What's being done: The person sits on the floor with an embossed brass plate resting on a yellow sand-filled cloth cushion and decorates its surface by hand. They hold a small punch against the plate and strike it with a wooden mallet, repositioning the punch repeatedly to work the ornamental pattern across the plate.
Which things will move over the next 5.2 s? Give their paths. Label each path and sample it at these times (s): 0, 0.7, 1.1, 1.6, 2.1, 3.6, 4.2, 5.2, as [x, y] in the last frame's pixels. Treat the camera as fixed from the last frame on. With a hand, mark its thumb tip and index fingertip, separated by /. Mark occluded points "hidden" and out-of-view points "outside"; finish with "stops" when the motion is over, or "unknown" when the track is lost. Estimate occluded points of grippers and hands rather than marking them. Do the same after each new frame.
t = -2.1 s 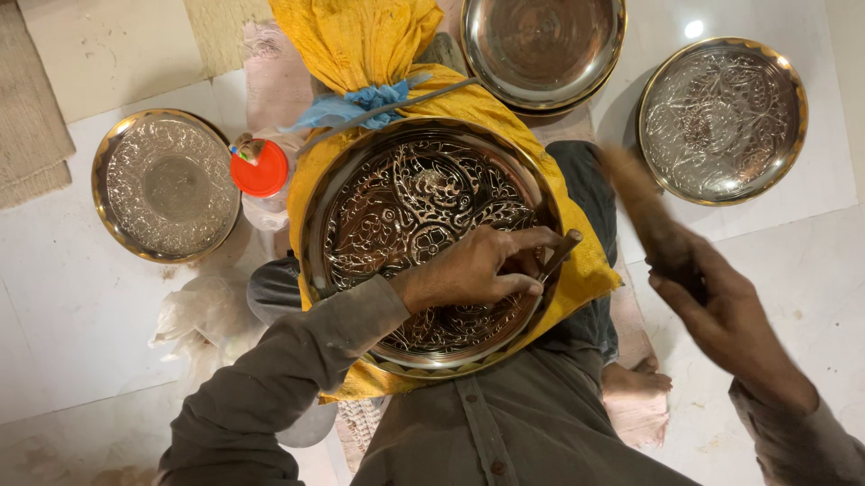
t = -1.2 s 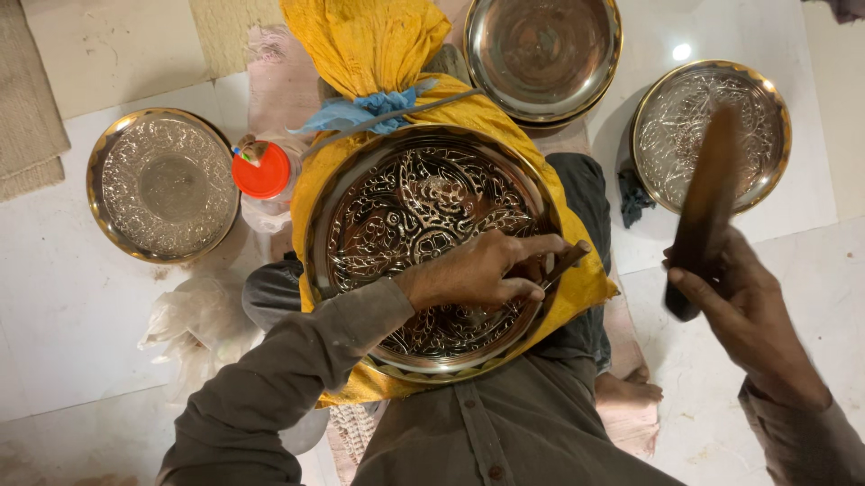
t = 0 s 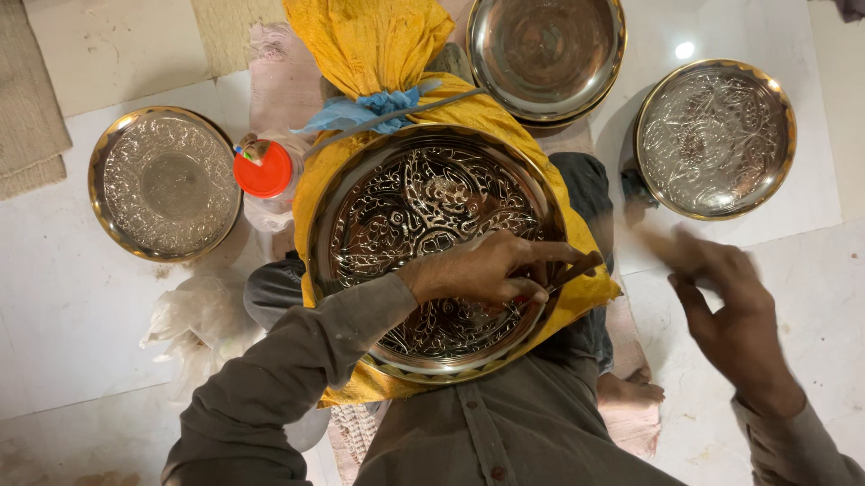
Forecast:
wooden mallet: [676, 254] [631, 247] [679, 223] [701, 215] [705, 216] [651, 258] [643, 243] [640, 242]
left hand: [542, 301]/[586, 253] [546, 301]/[571, 249] [548, 300]/[570, 247] [548, 296]/[572, 244] [545, 297]/[575, 243] [546, 307]/[592, 257] [546, 305]/[593, 259] [543, 299]/[576, 240]
right hand: [676, 283]/[684, 238] [655, 298]/[659, 238] [670, 286]/[670, 231] [672, 278]/[681, 228] [674, 277]/[681, 233] [664, 283]/[686, 230] [654, 291]/[666, 240] [671, 277]/[681, 229]

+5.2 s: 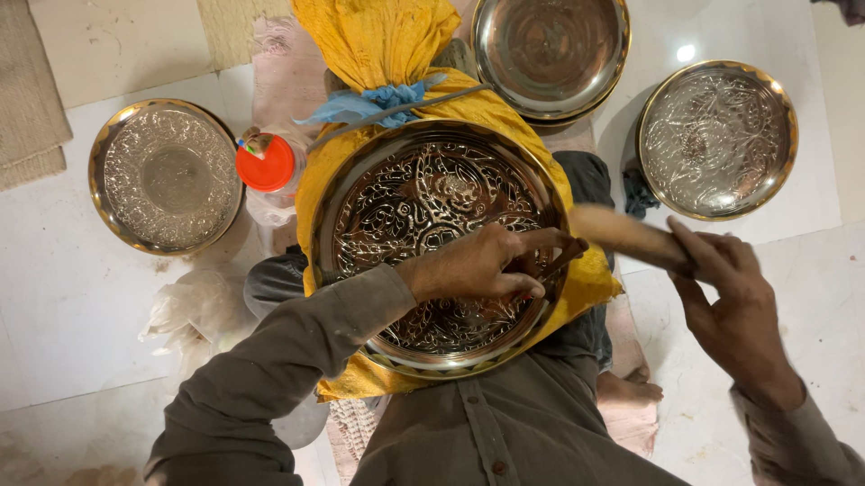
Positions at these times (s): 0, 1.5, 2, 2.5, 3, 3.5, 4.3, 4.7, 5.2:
wooden mallet: [641, 242] [749, 219] [640, 238] [629, 242] [634, 242] [654, 237] [675, 249] [695, 238] [640, 260]
left hand: [544, 297]/[577, 239] [541, 303]/[589, 251] [533, 294]/[560, 235] [534, 289]/[561, 228] [534, 294]/[568, 236] [535, 298]/[572, 239] [533, 299]/[585, 247] [534, 299]/[581, 252] [535, 300]/[590, 258]
right hand: [671, 277]/[682, 229] [665, 279]/[689, 233] [659, 288]/[672, 231] [663, 274]/[670, 227] [660, 271]/[670, 226] [660, 275]/[674, 236] [660, 283]/[675, 238] [657, 283]/[671, 249] [662, 286]/[672, 252]

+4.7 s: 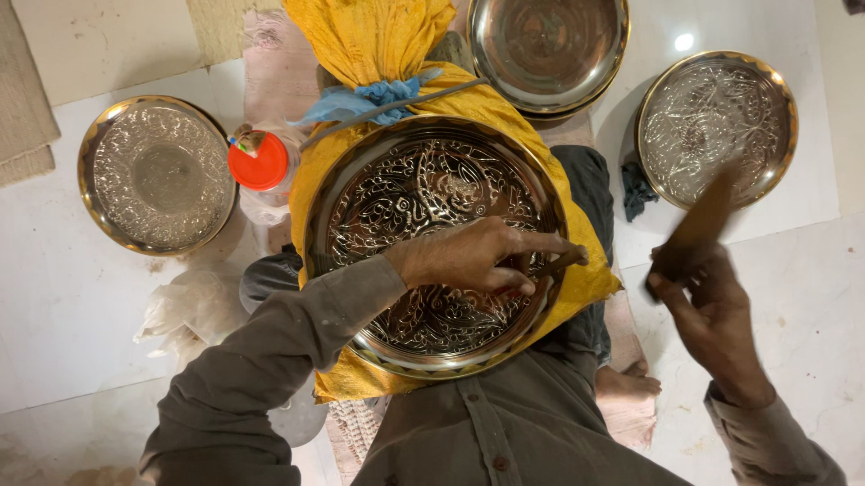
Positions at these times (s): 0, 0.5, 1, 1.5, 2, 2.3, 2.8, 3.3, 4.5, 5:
wooden mallet: [695, 232] [639, 255] [654, 259] [627, 243] [660, 224] [703, 208] [711, 208] [687, 232] [598, 192] [588, 187]
small metal punch with red band: [557, 265] [556, 269] [558, 270] [544, 258] [541, 253] [540, 254] [540, 257] [543, 263] [492, 261] [492, 257]
left hand: [533, 296]/[580, 248] [535, 297]/[589, 254] [534, 295]/[574, 254] [524, 291]/[564, 239] [526, 286]/[559, 230] [518, 287]/[562, 237] [519, 288]/[553, 234] [519, 291]/[559, 243] [497, 285]/[497, 234] [498, 281]/[497, 236]
right hand: [656, 277]/[670, 244] [662, 281]/[672, 247] [662, 283]/[684, 246] [646, 292]/[658, 241] [651, 274]/[663, 226] [653, 274]/[670, 225] [656, 272]/[673, 226] [655, 275]/[671, 237] [633, 249]/[620, 185] [632, 226]/[602, 171]

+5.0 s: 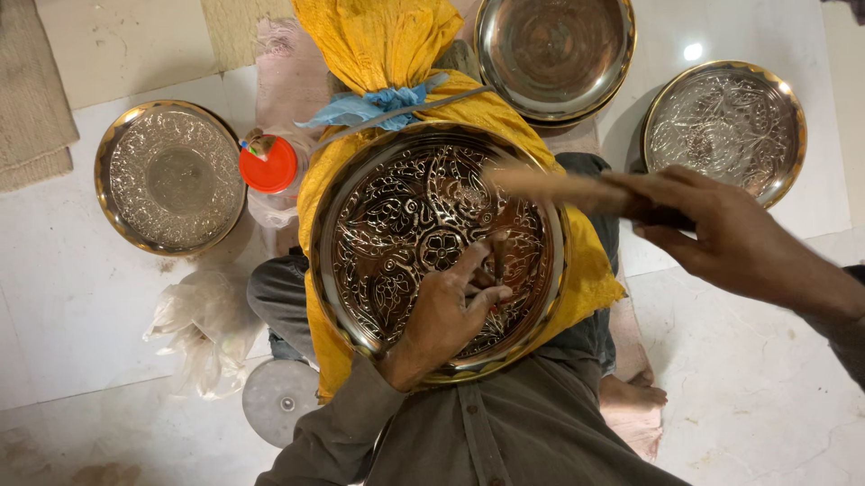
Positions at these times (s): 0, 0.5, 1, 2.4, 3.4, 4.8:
wooden mallet: [592, 194] [580, 208] [593, 201] [625, 209] [609, 230] [559, 209]
small metal punch with red band: [496, 262] [492, 264] [502, 265] [511, 271] [483, 268] [475, 276]
left hand: [501, 287]/[501, 242] [508, 290]/[506, 244] [507, 292]/[506, 244] [505, 294]/[521, 240] [499, 301]/[496, 233] [485, 295]/[475, 254]
right hand: [636, 233]/[607, 179] [641, 236]/[618, 191] [646, 240]/[625, 195] [641, 250]/[628, 197] [644, 277]/[637, 221] [606, 259]/[582, 196]

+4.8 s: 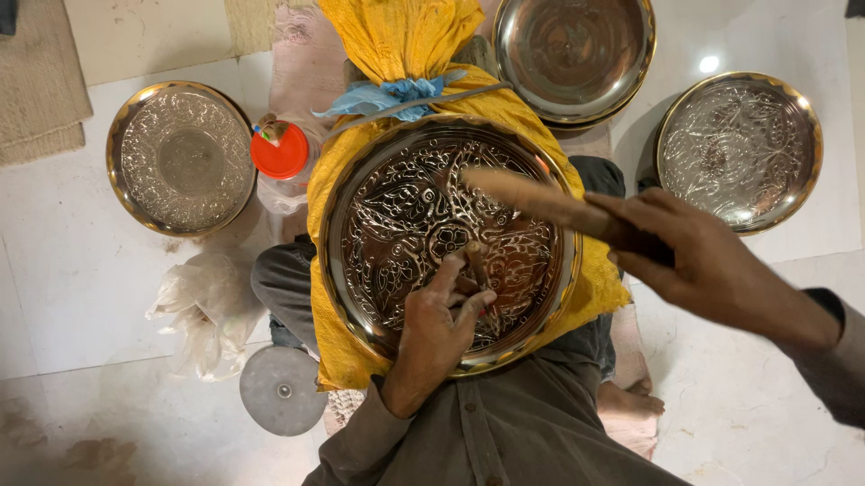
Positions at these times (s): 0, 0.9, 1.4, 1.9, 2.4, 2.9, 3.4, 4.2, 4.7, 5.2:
wooden mallet: [568, 212] [571, 188] [565, 217] [570, 218] [587, 256] [638, 254] [630, 265] [688, 239] [681, 236] [655, 259]
small metal punch with red band: [480, 274] [484, 271] [483, 273] [477, 271] [535, 291] [532, 284] [534, 287] stops
left hand: [489, 294]/[481, 252] [494, 291]/[489, 247] [495, 295]/[487, 242] [493, 292]/[485, 239] [519, 326]/[541, 280] stops
right hand: [612, 264]/[592, 200] [630, 231]/[605, 185] [631, 230]/[606, 187] [629, 248]/[607, 202] [645, 287]/[624, 239] [659, 306]/[662, 245] [667, 306]/[663, 256] [667, 303]/[669, 254] [671, 299]/[681, 250] [660, 299]/[664, 248]

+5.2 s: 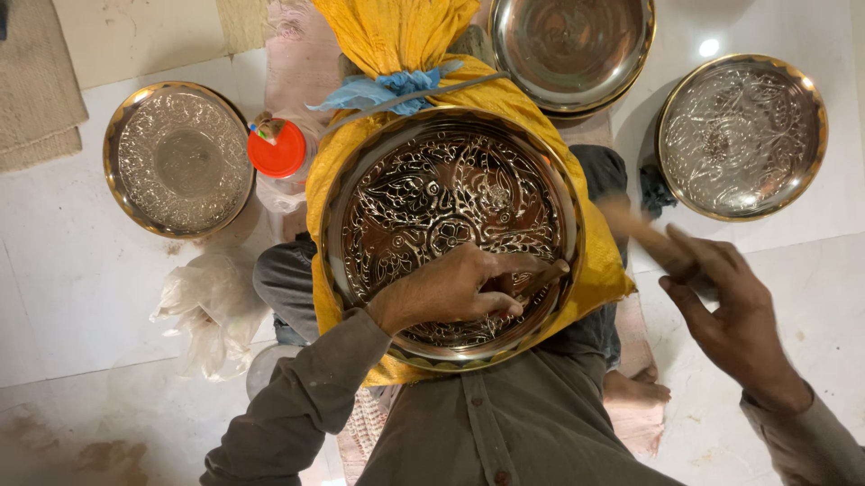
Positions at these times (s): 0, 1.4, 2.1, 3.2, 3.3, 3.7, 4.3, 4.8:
wooden mallet: [658, 247] [618, 246] [584, 239] [616, 243] [619, 243] [620, 245] [636, 223] [562, 241]
small metal punch with red band: [541, 282] [492, 239] [484, 243] [535, 282] [536, 282] [532, 271] [396, 184] [398, 187]
left hand: [522, 317]/[543, 266] [497, 278]/[504, 209] [489, 277]/[491, 218] [506, 308]/[543, 268] [504, 306]/[538, 268] [505, 299]/[531, 254] [423, 220]/[407, 165] [423, 218]/[406, 168]
right hand: [664, 288]/[668, 236] [647, 289]/[647, 236] [640, 288]/[632, 237] [633, 298]/[643, 243] [633, 298]/[645, 244] [631, 301]/[644, 247] [634, 290]/[651, 237] [609, 295]/[605, 243]

